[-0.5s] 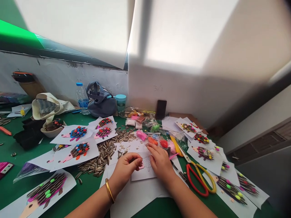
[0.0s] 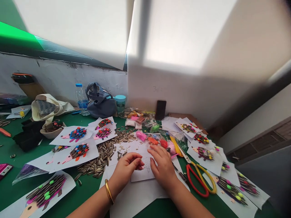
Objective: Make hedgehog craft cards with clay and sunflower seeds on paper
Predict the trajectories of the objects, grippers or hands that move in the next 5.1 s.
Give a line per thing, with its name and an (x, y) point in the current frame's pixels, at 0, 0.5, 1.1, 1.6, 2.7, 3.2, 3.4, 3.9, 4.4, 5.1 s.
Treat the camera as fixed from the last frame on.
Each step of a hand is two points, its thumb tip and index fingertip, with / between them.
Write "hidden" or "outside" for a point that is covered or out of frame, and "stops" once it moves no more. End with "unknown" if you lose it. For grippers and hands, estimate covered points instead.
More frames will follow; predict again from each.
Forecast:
white card with pink-faced hedgehog drawing: (145, 168) (144, 167) (136, 162) (138, 162) (136, 161) (136, 161) (136, 161) (136, 161) (139, 166) (138, 165)
small clear bag of brown clay: (153, 151) (152, 145) stops
left hand: (142, 158)/(141, 159) (135, 152)/(137, 156) (125, 143)/(126, 146) (135, 151)/(136, 149) (151, 190)/(149, 173) (152, 201)/(149, 176) (152, 201)/(150, 177) (153, 203)/(152, 177) (155, 210)/(156, 181) (155, 207)/(153, 180)
right hand: (153, 158)/(148, 151) (151, 164)/(148, 161) (145, 170)/(138, 162) (154, 156)/(149, 148) (150, 164)/(147, 159) (154, 166)/(148, 159) (154, 168)/(147, 164) stops

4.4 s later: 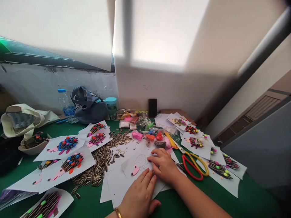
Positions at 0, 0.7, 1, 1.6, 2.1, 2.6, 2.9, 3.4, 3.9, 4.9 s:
small piece of brown clay: hidden hidden hidden hidden (147, 158) (147, 161) (147, 163) (148, 166) (147, 159) hidden

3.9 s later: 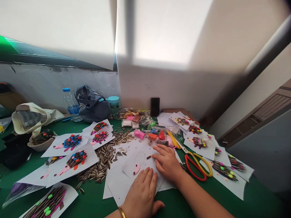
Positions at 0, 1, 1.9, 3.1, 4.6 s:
right hand: (158, 161)/(151, 157) (152, 163)/(146, 157) (155, 158)/(150, 157) stops

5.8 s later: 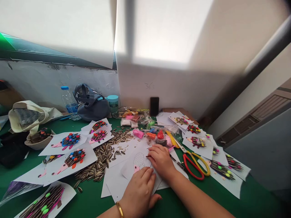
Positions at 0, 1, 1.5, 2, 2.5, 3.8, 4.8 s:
small piece of brown clay: (148, 157) (146, 163) (146, 165) (147, 166) (146, 163) (151, 159) (147, 166)
small piece of brown clay: hidden hidden hidden hidden (143, 163) (149, 175) (144, 167)
left hand: (159, 197)/(158, 177) (144, 166)/(146, 164) (143, 167)/(145, 168) (141, 168)/(143, 170) (144, 164)/(144, 169) (147, 176)/(147, 177) (144, 167)/(144, 168)
right hand: (150, 156)/(149, 157) (149, 164)/(146, 165) (149, 166)/(147, 167) (150, 167)/(149, 169) (148, 165)/(144, 164) (151, 158)/(150, 157) (145, 167)/(146, 167)

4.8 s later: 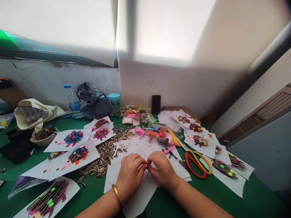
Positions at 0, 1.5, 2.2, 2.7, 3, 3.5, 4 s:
white card with pink-faced hedgehog drawing: (145, 173) (145, 165) stops
small piece of brown clay: (149, 163) hidden (148, 154) (148, 154) (148, 154) hidden hidden
small piece of brown clay: (146, 164) (143, 168) (142, 172) stops
left hand: (145, 164)/(146, 166) (146, 175)/(146, 152) (135, 157)/(141, 150) (135, 160)/(143, 155) stops
right hand: (147, 164)/(148, 165) (151, 155)/(148, 152) (152, 157)/(149, 156) (153, 157)/(148, 156) (153, 157)/(151, 157) (154, 161)/(148, 157) (154, 162)/(146, 159)

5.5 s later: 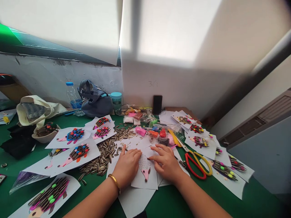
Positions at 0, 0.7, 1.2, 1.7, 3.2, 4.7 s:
left hand: (136, 160)/(144, 154) (136, 160)/(144, 154) (136, 160)/(144, 154) (137, 161)/(147, 155) (142, 165)/(148, 156) (140, 162)/(144, 155)
right hand: (157, 161)/(149, 159) (156, 164)/(147, 161) (155, 163)/(147, 160) (155, 163)/(148, 161) (157, 160)/(149, 158) (151, 167)/(151, 168)

